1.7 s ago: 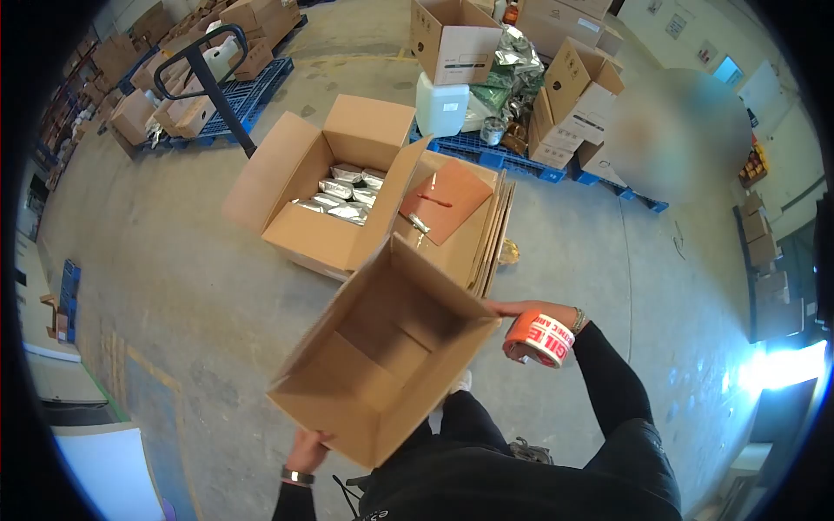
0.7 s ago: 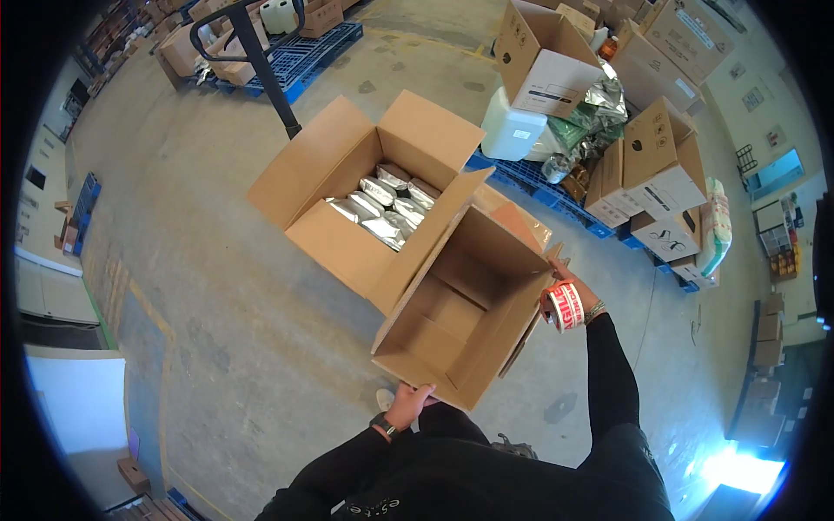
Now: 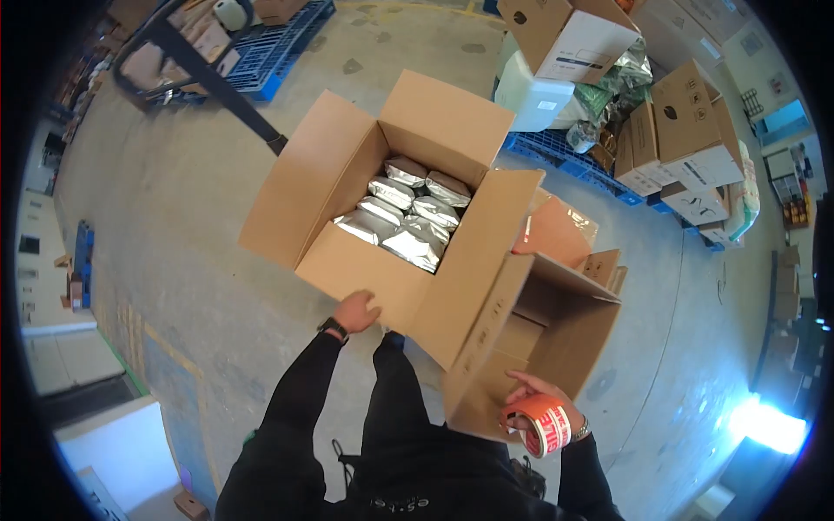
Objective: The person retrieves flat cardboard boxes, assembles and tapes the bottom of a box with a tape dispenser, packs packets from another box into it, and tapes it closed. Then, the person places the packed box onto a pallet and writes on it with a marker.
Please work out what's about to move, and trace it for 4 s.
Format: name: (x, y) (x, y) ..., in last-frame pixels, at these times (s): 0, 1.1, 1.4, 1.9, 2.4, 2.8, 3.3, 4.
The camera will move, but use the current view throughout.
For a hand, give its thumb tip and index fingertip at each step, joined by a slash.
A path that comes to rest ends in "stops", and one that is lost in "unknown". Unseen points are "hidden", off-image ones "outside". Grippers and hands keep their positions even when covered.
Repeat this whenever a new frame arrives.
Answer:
small cardboard box: (532, 349) (529, 328) (529, 334) (596, 333) (633, 478) (633, 478) (633, 478) (602, 403)
orange tape dispenser with fragile tape: (538, 423) (507, 403) (505, 415) (527, 443) (547, 507) (558, 498) (554, 497) (491, 482)
silver foil packet: (414, 244) (414, 244) (420, 248) (438, 146) (539, 242) (526, 340) stops
silver foil packet: (365, 227) (365, 227) (364, 225) (420, 216) (539, 390) (489, 397) (523, 395) (473, 355)
left hand: (379, 308)/(370, 295) (374, 257)/(389, 242) (390, 245)/(392, 240) (434, 175)/(415, 178) (600, 296)/(582, 311) (503, 374)/(490, 370) (534, 335)/(524, 348) (513, 326)/(500, 302)
right hand: (514, 416)/(511, 375) (505, 372)/(504, 366) (511, 381)/(507, 376) (513, 426)/(543, 385) (540, 490)/(575, 457) (550, 486)/(585, 453) (543, 486)/(581, 454) (500, 462)/(527, 434)

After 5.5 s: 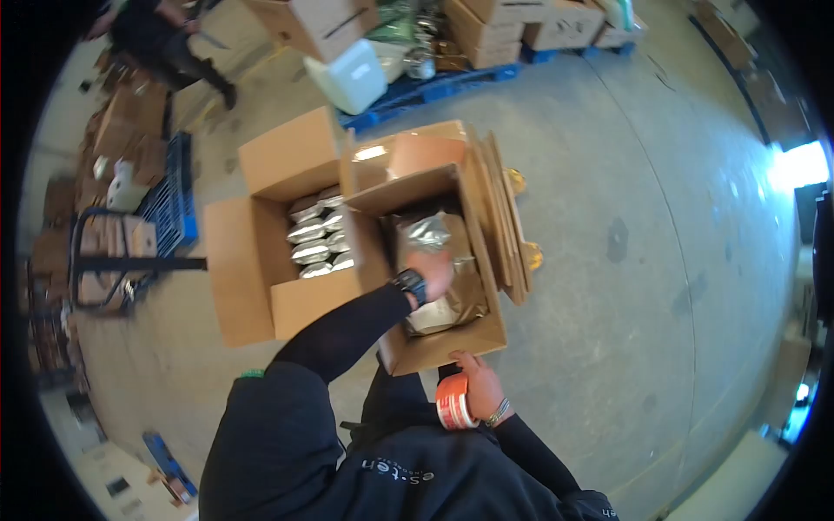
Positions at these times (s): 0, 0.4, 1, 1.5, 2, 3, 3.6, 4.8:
small cardboard box: (424, 271) (386, 272) (421, 260) (405, 252) (421, 241) (388, 212) (362, 200) (443, 264)
orange tape dispenser with fragile tape: (455, 401) (435, 288) (442, 356) (470, 352) (466, 282) (431, 161) (423, 168) (459, 367)
silver foil packet: (437, 271) (421, 252) (421, 252) (421, 252) hidden hidden hidden hidden
left hand: (446, 288)/(439, 263) (674, 256)/(688, 221) (388, 220)/(370, 169) (421, 292)/(403, 229) (415, 271)/(405, 229) (421, 218)/(384, 196) (420, 214)/(388, 196) (396, 201)/(388, 185)
right hand: (464, 376)/(458, 357) (452, 320)/(446, 297) (445, 352)/(442, 304) (464, 327)/(445, 290) (463, 266)/(431, 236) (404, 167)/(414, 169) (411, 179)/(408, 173) (459, 355)/(456, 350)

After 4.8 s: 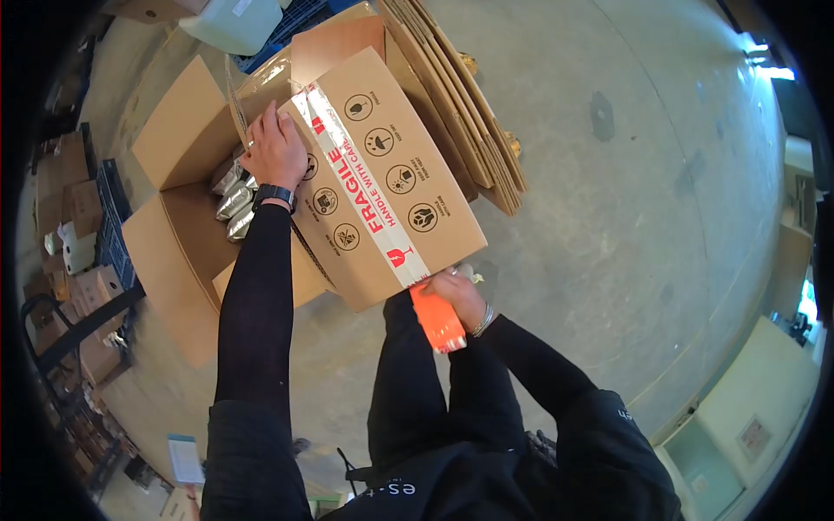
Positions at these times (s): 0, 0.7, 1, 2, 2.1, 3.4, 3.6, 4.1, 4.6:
small cardboard box: (378, 180) (346, 170) (302, 150) (351, 170) (358, 176) (774, 102) hidden hidden hidden
orange tape dispenser with fragile tape: (439, 317) (415, 143) (298, 54) (321, 34) stops
left hand: (285, 117)/(272, 102) (294, 120)/(274, 114) (313, 118)/(272, 113) (321, 112)/(288, 89) (329, 105)/(305, 93) (714, 55)/(687, 50) unknown
right hand: (435, 299)/(429, 294) (351, 167)/(357, 142) (302, 32)/(310, 25) (465, 247)/(457, 263) (459, 236)/(433, 243) unknown

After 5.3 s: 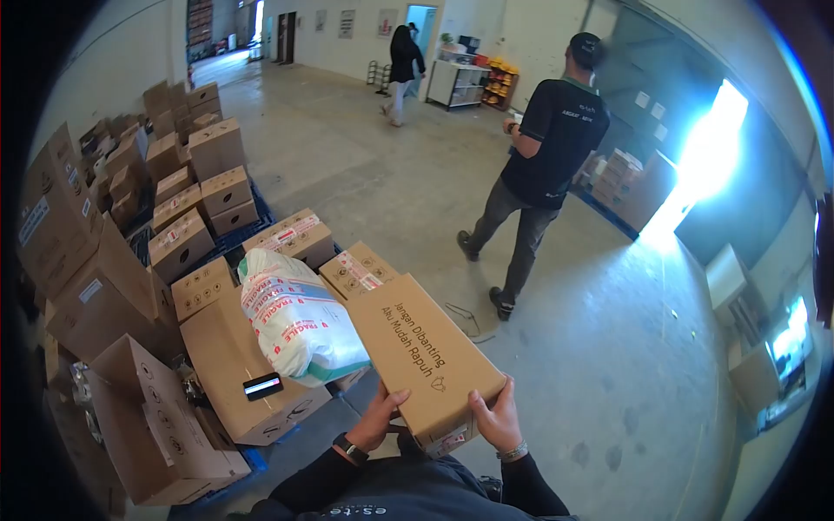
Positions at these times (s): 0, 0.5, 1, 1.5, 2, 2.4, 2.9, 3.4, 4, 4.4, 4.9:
small cardboard box: (424, 358) (435, 284) (405, 272) (399, 274) (379, 289) (374, 290) stops
left hand: (404, 390)/(400, 376) (397, 284)/(406, 289) (354, 301)/(360, 312) (402, 287)/(378, 290) (366, 305)/(345, 312) (393, 292)/(376, 301) (422, 325)/(406, 330) (469, 282)/(459, 281) (510, 275)/(503, 282) (512, 277)/(505, 278) (504, 288)/(495, 281)
right hand: (472, 393)/(496, 367) (497, 272)/(478, 274) (407, 255)/(408, 264) (440, 266)/(452, 266) (407, 260)/(406, 264) (443, 256)/(442, 258) (499, 262)/(504, 249) (508, 281)/(505, 279) (512, 293)/(511, 283) (518, 286)/(522, 286) (524, 295)/(529, 297)

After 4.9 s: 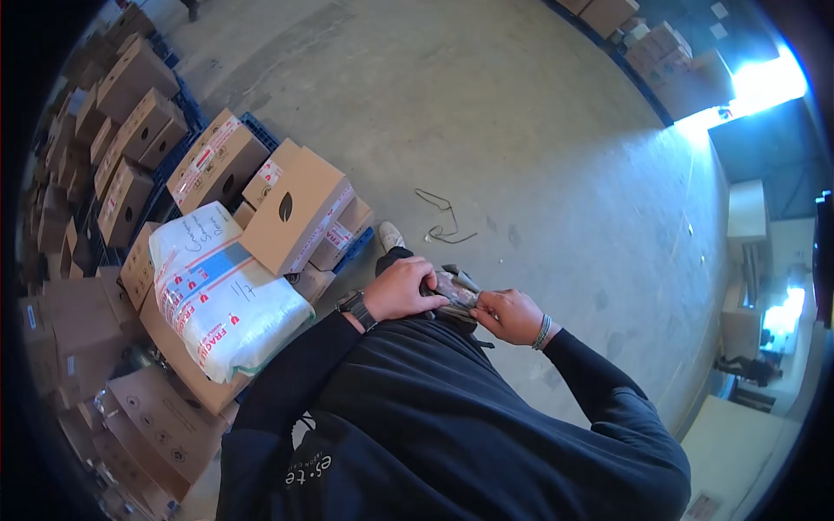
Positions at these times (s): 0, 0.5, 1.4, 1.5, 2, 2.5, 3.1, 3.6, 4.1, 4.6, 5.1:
white marker: hidden hidden (469, 240) (465, 173) (373, 213) (299, 208) (264, 236) (265, 231) (263, 227) (265, 219) (266, 212)
left hand: (441, 300)/(428, 282) (447, 307)/(440, 283) (434, 271)/(418, 239) (414, 251)/(400, 227) (353, 256)/(329, 225) (293, 287)/(296, 294) (363, 316)/(352, 333) stops
right hand: (475, 310)/(486, 308) (491, 330)/(501, 332) (501, 210)/(504, 204) (523, 179)/(526, 167) (347, 227)/(348, 225) (282, 230)/(285, 224) (261, 245)/(256, 243) (263, 242)/(260, 240) (260, 238)/(259, 236) (263, 231)/(262, 228) (262, 224)/(263, 221)

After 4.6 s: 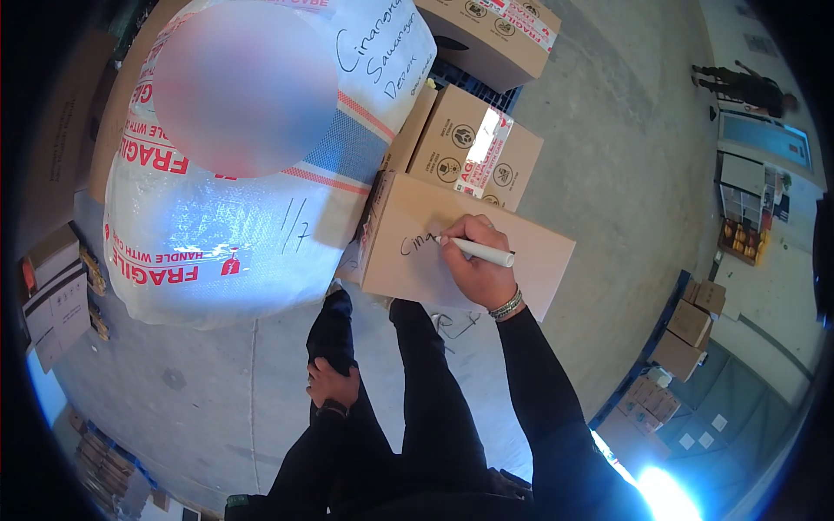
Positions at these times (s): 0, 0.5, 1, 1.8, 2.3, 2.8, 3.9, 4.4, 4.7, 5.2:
white marker: (477, 250) (489, 244) (497, 242) (509, 240) (463, 285) (457, 282) (480, 267) (491, 264) (497, 261) (500, 260)
right hand: (448, 244)/(452, 242) (460, 234)/(466, 235) (469, 232)/(474, 231) (481, 228)/(488, 231) (437, 277)/(439, 267) (433, 274)/(434, 266) (453, 260)/(457, 258) (462, 255)/(468, 254) (468, 254)/(472, 253) (472, 253)/(476, 253)

